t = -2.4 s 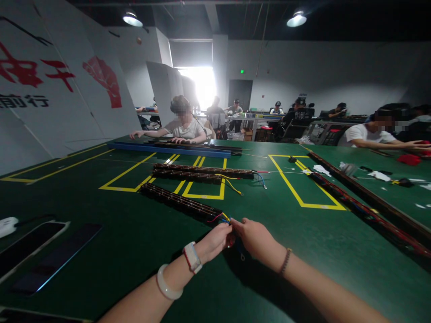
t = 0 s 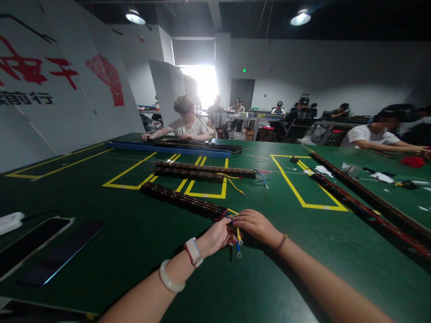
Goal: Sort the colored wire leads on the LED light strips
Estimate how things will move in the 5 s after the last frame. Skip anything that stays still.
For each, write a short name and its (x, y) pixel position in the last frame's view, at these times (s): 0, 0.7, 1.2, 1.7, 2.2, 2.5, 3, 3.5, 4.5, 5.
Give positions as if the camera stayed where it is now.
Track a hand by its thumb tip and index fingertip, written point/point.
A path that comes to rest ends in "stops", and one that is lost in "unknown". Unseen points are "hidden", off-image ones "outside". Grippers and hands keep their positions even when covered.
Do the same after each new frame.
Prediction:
right hand: (241, 229)/(232, 226) (211, 208)/(211, 211) (231, 211)/(230, 208) (245, 213)/(244, 214) (245, 213)/(244, 214) (245, 214)/(244, 214) (245, 214)/(244, 214) (245, 214)/(244, 215) (241, 222)/(238, 221) (240, 229)/(235, 227)

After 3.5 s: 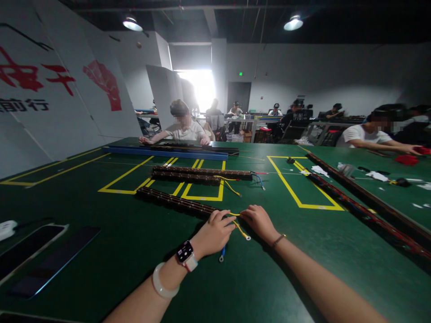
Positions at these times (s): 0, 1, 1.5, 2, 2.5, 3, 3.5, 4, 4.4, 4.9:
left hand: (231, 233)/(238, 228) (230, 227)/(231, 232) (233, 224)/(235, 230) (234, 224)/(233, 232) (234, 222)/(234, 234) (232, 224)/(234, 233) (231, 225)/(233, 228) (229, 221)/(236, 229) (233, 230)/(235, 228) (234, 233)/(238, 236)
right hand: (242, 216)/(241, 217) (238, 224)/(235, 223) (237, 231)/(232, 229) (228, 242)/(229, 236) (244, 230)/(247, 234) (244, 214)/(247, 217) (236, 229)/(229, 228) (232, 229)/(228, 228) (220, 208)/(218, 208) (209, 212)/(207, 207)

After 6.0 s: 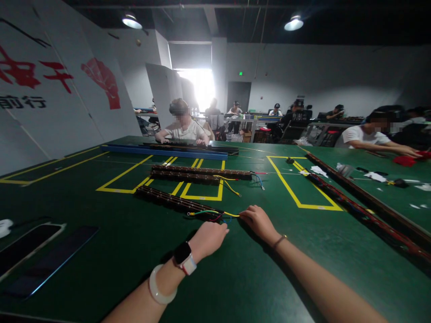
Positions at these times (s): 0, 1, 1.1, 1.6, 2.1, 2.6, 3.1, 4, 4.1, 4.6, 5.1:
left hand: (230, 230)/(225, 237) (223, 217)/(228, 209) (229, 225)/(236, 216) (235, 234)/(236, 236) (228, 225)/(226, 233) (234, 225)/(234, 233) (234, 223)/(233, 233) (235, 223)/(236, 235) (234, 223)/(235, 233) (231, 227)/(234, 233) (234, 228)/(237, 235)
right hand: (241, 217)/(239, 216) (241, 217)/(239, 217) (241, 217)/(239, 217) (241, 217)/(239, 218) (234, 230)/(236, 222) (236, 228)/(233, 232) (239, 233)/(230, 231) (238, 222)/(231, 216) (237, 226)/(229, 221) (236, 228)/(228, 223) (209, 214)/(210, 216)

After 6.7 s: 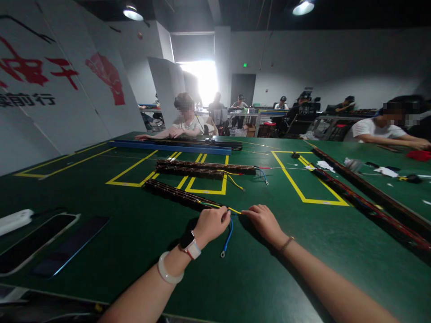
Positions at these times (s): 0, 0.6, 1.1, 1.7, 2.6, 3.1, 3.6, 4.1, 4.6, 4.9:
left hand: (229, 213)/(225, 219) (230, 212)/(234, 203) (238, 227)/(242, 228) (231, 218)/(232, 227) (238, 216)/(237, 226) (237, 217)/(239, 225) (237, 217)/(239, 225) (236, 217)/(236, 224) (238, 224)/(239, 228) (238, 221)/(241, 230)
right hand: (249, 217)/(242, 214) (249, 216)/(242, 214) (249, 216)/(243, 215) (237, 224)/(240, 221) (237, 228)/(235, 224) (244, 209)/(243, 210) (242, 210)/(241, 209) (243, 230)/(232, 229) (223, 210)/(220, 208) (213, 205)/(213, 207)

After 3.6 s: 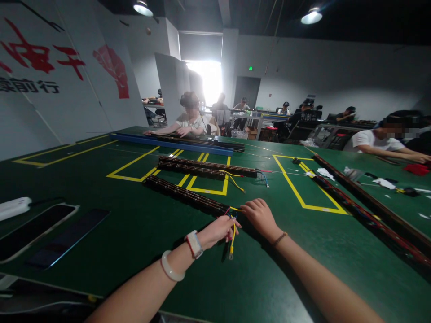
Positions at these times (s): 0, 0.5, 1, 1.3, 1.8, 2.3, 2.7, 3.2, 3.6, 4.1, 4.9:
left hand: (238, 218)/(239, 227) (237, 218)/(236, 225) (239, 225)/(240, 229) (239, 222)/(241, 232) (239, 222)/(240, 227) (234, 226)/(228, 231) (235, 224)/(227, 228) (222, 204)/(222, 205) (239, 226)/(245, 215) (236, 219)/(232, 227) (240, 222)/(242, 226)
right hand: (243, 212)/(241, 211) (243, 231)/(232, 230) (224, 210)/(221, 208) (215, 205)/(214, 206) (225, 205)/(223, 199) (246, 215)/(241, 214) (245, 215)/(240, 213) (244, 215)/(243, 214) (245, 214)/(243, 213) (243, 217)/(243, 215) (240, 224)/(237, 223)

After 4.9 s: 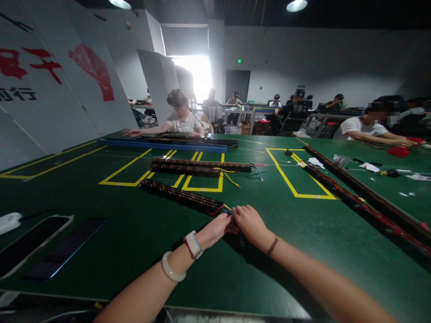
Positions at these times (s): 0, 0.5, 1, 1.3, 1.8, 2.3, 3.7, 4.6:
left hand: (236, 216)/(238, 220) (236, 212)/(236, 220) (233, 211)/(235, 221) (235, 211)/(235, 224) (234, 213)/(237, 221) (233, 213)/(235, 219) (235, 218)/(238, 221) (231, 221)/(223, 226)
right hand: (236, 218)/(234, 218) (233, 230)/(232, 221) (240, 219)/(249, 230) (244, 204)/(247, 206) (241, 208)/(242, 206) (238, 225)/(230, 224) (227, 202)/(225, 196) (244, 209)/(242, 209)

